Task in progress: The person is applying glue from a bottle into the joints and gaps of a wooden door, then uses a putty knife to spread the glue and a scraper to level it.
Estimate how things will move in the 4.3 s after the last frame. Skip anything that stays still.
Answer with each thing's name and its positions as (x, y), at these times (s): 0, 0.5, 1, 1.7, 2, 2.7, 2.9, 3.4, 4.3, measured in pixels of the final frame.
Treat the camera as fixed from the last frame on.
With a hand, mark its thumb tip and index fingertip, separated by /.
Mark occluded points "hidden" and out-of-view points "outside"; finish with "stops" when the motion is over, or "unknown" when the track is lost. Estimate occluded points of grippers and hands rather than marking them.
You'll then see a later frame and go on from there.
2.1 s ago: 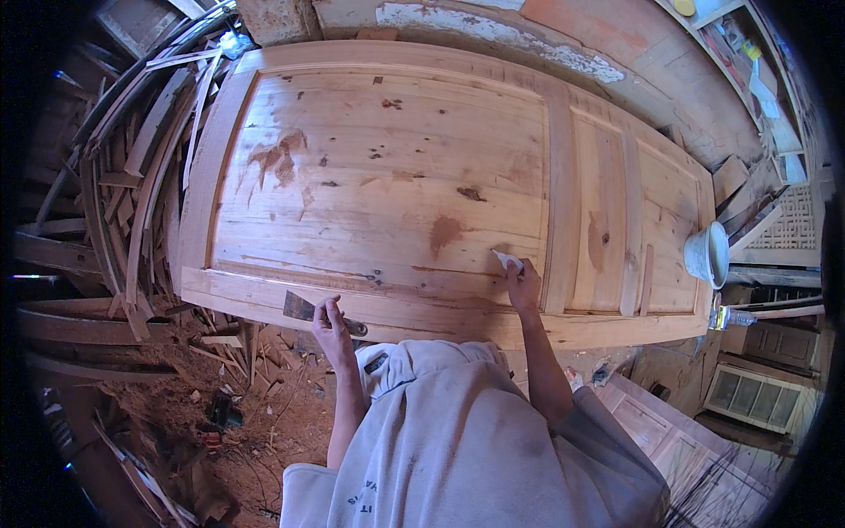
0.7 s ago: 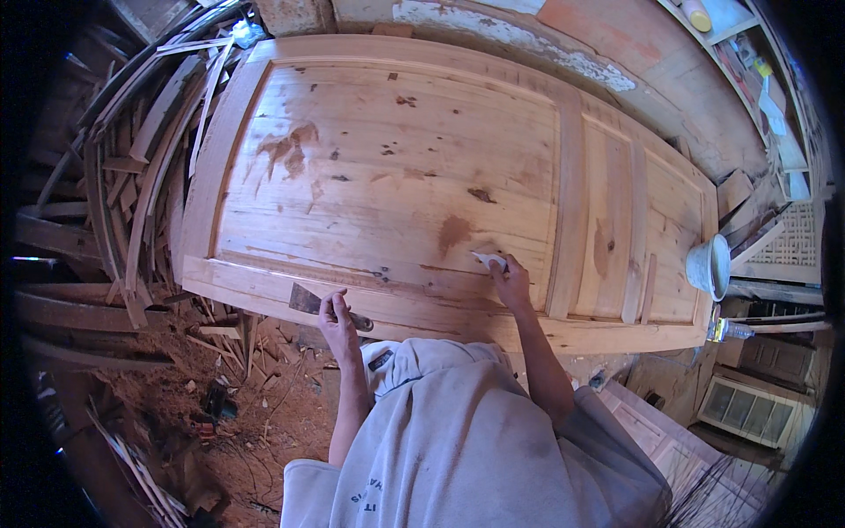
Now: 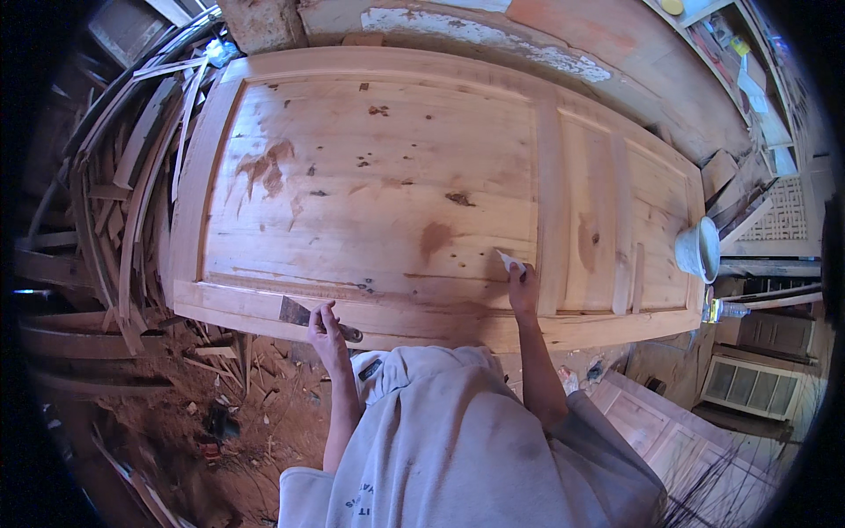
small white glue bottle: (512, 264) (511, 264) (530, 266) (499, 262) (481, 261) (516, 261) (511, 261) (439, 246) (298, 269)
metal putty knife: (317, 321) (316, 318) (321, 314) (319, 315) (316, 317) (318, 316) (332, 314) (310, 396) (242, 403)
left hand: (324, 306)/(334, 304) (323, 304)/(334, 302) (328, 300)/(337, 297) (326, 301)/(336, 299) (323, 303)/(335, 301) (329, 302)/(336, 300) (342, 304)/(350, 304) (320, 386)/(326, 380) (249, 397)/(259, 399)
right hand: (513, 264)/(515, 270) (511, 263)/(516, 270) (532, 265)/(535, 271) (503, 262)/(504, 266) (482, 260)/(487, 265) (519, 264)/(517, 267) (513, 265)/(509, 267) (444, 248)/(441, 250) (298, 269)/(303, 272)

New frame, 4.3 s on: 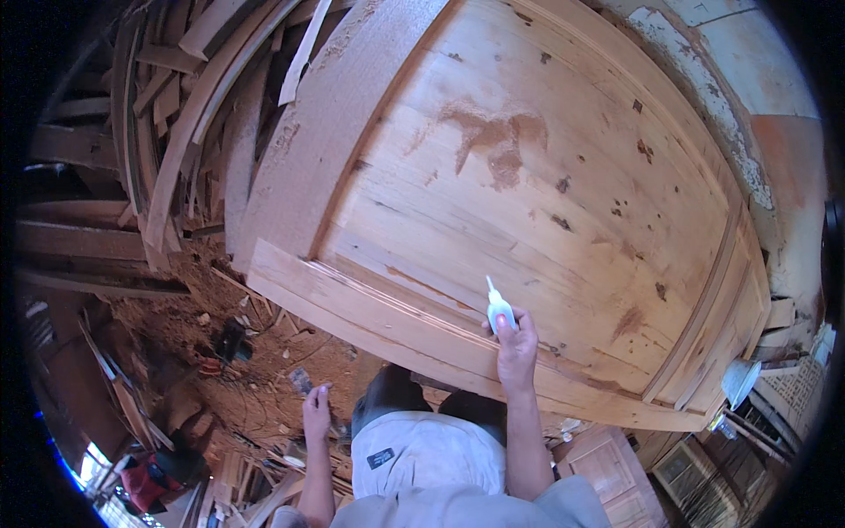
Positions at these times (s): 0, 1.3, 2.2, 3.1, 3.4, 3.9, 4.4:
small white glue bottle: (499, 310) (465, 253) (466, 251) (493, 267) (510, 276) (529, 291) (500, 271)
metal putty knife: (310, 393) (291, 373) (291, 372) (293, 370) stops
left hand: (324, 390)/(332, 390) (303, 370)/(313, 372) (304, 368)/(313, 371) (305, 366)/(315, 368) stops
right hand: (505, 315)/(501, 313) (467, 253)/(476, 255) (468, 254)/(476, 256) (492, 267)/(498, 270) (511, 278)/(514, 280) (529, 292)/(532, 295) (499, 271)/(505, 274)

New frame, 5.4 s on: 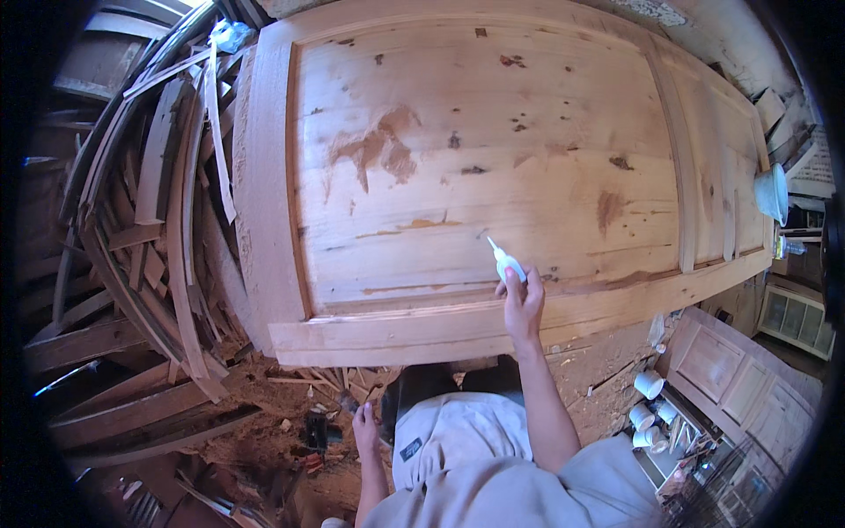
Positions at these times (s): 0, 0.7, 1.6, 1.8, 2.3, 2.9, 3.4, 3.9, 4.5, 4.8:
small white glue bottle: (507, 265) (500, 257) (507, 251) (509, 251) (530, 273) (549, 255) (527, 243) (527, 245) (571, 243) (562, 245)
right hand: (508, 266)/(508, 267) (501, 260)/(507, 259) (507, 253)/(513, 255) (510, 254)/(516, 255) (533, 276)/(530, 275) (552, 259)/(548, 260) (528, 245)/(531, 245) (528, 248)/(532, 247) (573, 244)/(575, 247) (566, 247)/(567, 250)

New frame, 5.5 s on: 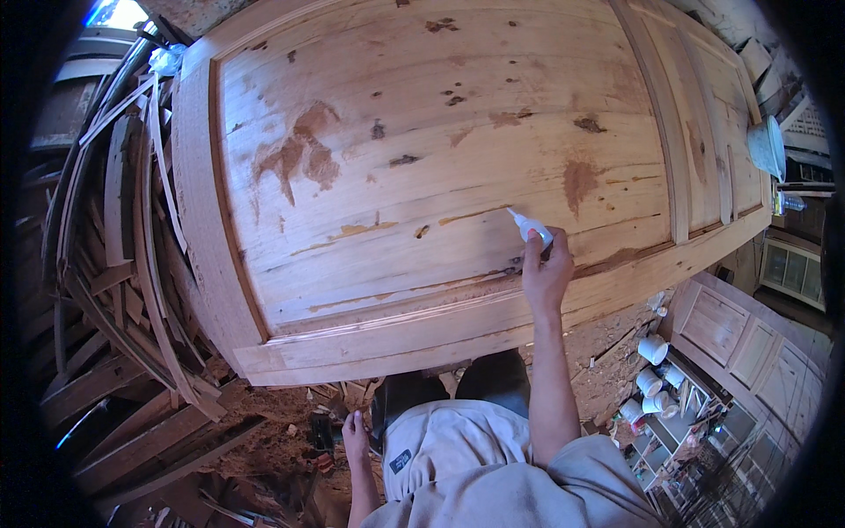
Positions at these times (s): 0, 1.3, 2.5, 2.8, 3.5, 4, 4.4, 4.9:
small white glue bottle: (532, 230) (465, 230) (474, 232) (492, 226) (534, 222) (566, 243) (546, 294) (537, 364)
metal putty knife: (349, 422) (345, 419) (346, 418) (348, 417) (348, 415) (348, 416) (370, 427) (527, 344)
left hand: (356, 411)/(365, 418) (354, 412)/(363, 417) (355, 409)/(364, 416) (357, 409)/(366, 411) (357, 407)/(364, 417) (359, 408)/(366, 412) (396, 418)/(393, 409) (561, 345)/(552, 324)
right hand: (534, 232)/(537, 234) (464, 233)/(472, 230) (473, 234)/(482, 233) (491, 229)/(499, 230) (533, 224)/(537, 228) (567, 246)/(563, 246) (556, 305)/(547, 299) (549, 362)/(544, 338)

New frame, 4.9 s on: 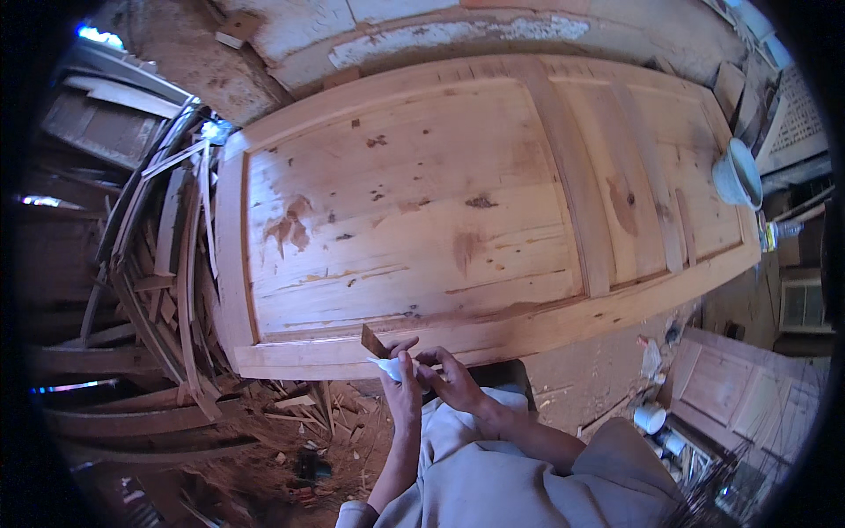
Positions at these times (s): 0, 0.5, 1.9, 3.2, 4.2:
small white glue bottle: (391, 367) (442, 375) (350, 430) (390, 360) (451, 268)
metal putty knife: (391, 355) (476, 305) (492, 251) (372, 347) (298, 413)
left hand: (406, 355)/(411, 345) (454, 365)/(449, 348) (344, 418)/(350, 398) (383, 348)/(404, 333) (286, 404)/(301, 394)
right hand: (416, 377)/(416, 359) (486, 338)/(481, 313) (489, 273)/(489, 247) (411, 378)/(397, 356) (451, 270)/(460, 266)

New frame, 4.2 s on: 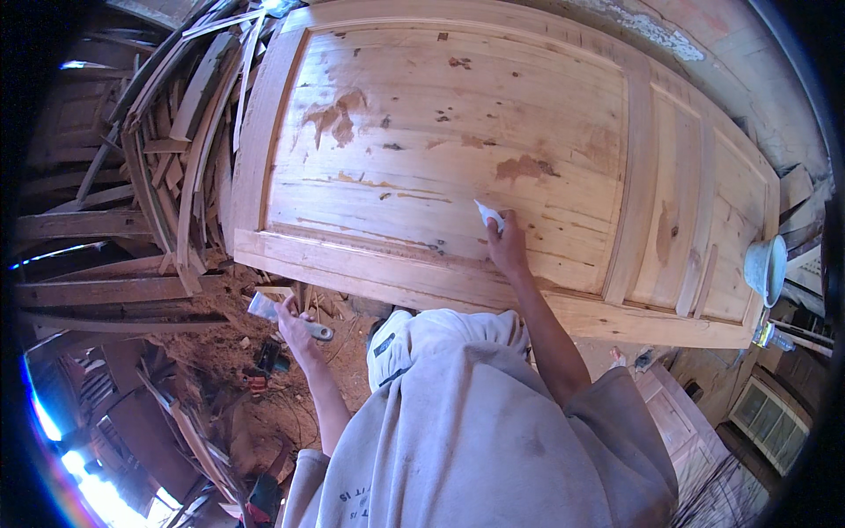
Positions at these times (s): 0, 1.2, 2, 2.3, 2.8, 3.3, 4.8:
small white glue bottle: (490, 216) (517, 225) (545, 225) (546, 217) (428, 231) (349, 216) (307, 181)
metal putty knife: (287, 317) (326, 347) (326, 347) (342, 335) (355, 366) (317, 345) (315, 348)
left hand: (277, 305)/(295, 296) (316, 331)/(334, 333) (319, 329)/(337, 329) (342, 325)/(355, 324) (357, 359)/(369, 357) (320, 342)/(331, 340) (314, 338)/(326, 336)
right hand: (490, 218)/(499, 218) (516, 226)/(525, 228) (549, 226)/(552, 230) (552, 221)/(547, 224) (436, 232)/(435, 235) (350, 216)/(354, 217) (306, 179)/(319, 177)

